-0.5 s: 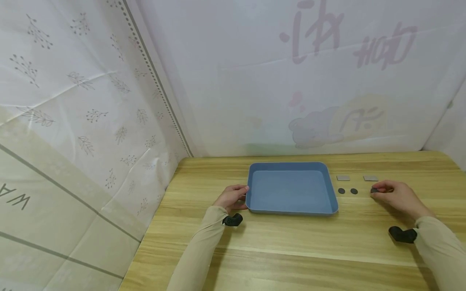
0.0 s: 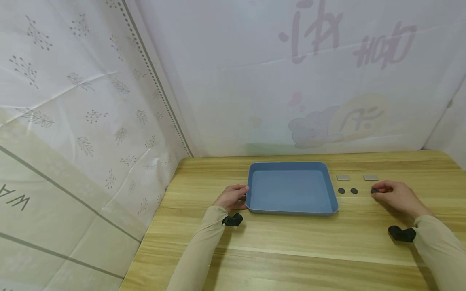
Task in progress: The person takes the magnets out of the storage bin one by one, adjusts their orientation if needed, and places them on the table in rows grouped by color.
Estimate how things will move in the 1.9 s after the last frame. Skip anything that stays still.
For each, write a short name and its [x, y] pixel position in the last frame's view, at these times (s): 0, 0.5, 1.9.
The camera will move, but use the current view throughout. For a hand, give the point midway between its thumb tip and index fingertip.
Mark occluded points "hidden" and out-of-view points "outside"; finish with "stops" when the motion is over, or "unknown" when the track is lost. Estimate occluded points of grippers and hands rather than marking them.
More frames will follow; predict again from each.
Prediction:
right hand: [368, 192] [368, 192] [377, 186]

